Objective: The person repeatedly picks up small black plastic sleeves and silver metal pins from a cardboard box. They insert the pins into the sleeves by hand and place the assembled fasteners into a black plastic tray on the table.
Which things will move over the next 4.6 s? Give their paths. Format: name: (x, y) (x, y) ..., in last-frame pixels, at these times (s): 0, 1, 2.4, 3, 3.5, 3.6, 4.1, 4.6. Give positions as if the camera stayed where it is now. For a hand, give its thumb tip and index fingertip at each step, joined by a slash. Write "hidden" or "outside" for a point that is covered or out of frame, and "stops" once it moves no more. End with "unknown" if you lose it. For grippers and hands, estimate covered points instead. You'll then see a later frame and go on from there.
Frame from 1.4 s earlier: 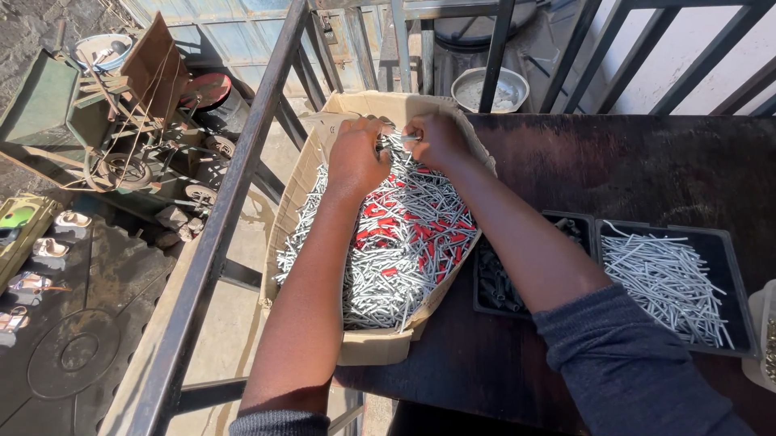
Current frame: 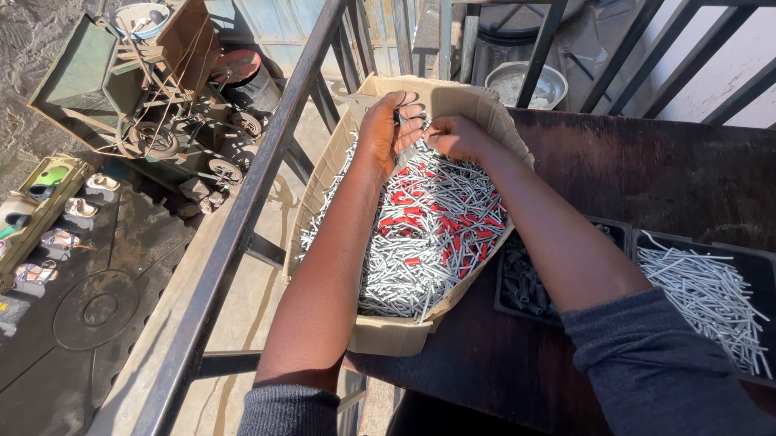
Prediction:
bunch of small black plastic sleeves: (399, 117) (411, 124) (382, 114) (381, 115) (376, 114) (379, 116) (407, 119) (384, 109)
left hand: (405, 94)/(415, 97) (414, 120)/(423, 106) (384, 91)/(392, 80) (382, 88)/(394, 83) (370, 84)/(386, 84) (376, 83)/(392, 84) (408, 89)/(420, 98) (387, 90)/(393, 85)
right hand: (427, 144)/(424, 143) (434, 108)/(428, 97) (444, 137)/(436, 135) (426, 141)/(421, 138) (426, 142)/(421, 139) (427, 136)/(421, 135) (420, 101)/(417, 92) (426, 140)/(427, 116)

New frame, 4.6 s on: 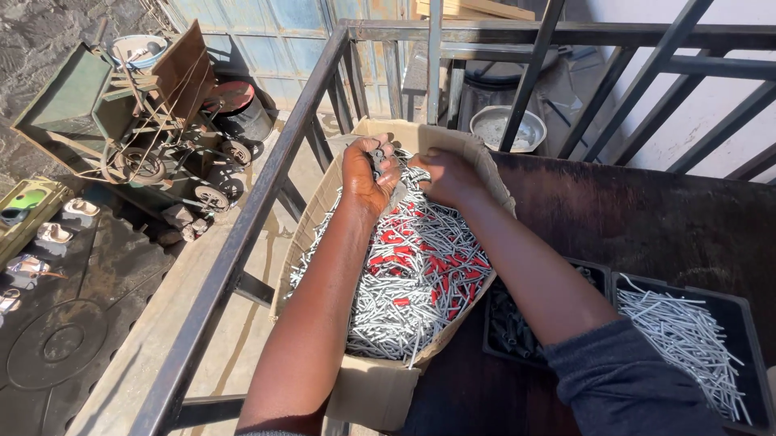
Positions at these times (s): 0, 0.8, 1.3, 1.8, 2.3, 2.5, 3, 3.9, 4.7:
bunch of small black plastic sleeves: (377, 159) (377, 163) (388, 170) (416, 194) (414, 175) (417, 177) (417, 185) (372, 160) (378, 165)
silver metal pin: hidden hidden (441, 163) (446, 175) (454, 171) (459, 175) (482, 165) hidden hidden
left hand: (380, 142)/(386, 137) (382, 146)/(387, 136) (394, 150)/(397, 144) (440, 160)/(435, 173) (437, 162)/(430, 182) (440, 168)/(434, 183) (434, 162)/(436, 168) (370, 137)/(373, 135) (380, 143)/(381, 138)
right hand: (416, 186)/(417, 163) (422, 184)/(417, 170) (438, 175)/(442, 169) (433, 189)/(435, 179) (439, 187)/(438, 178) (441, 182)/(439, 175) (461, 170)/(463, 159) (434, 178)/(413, 167) (434, 176)/(420, 177)

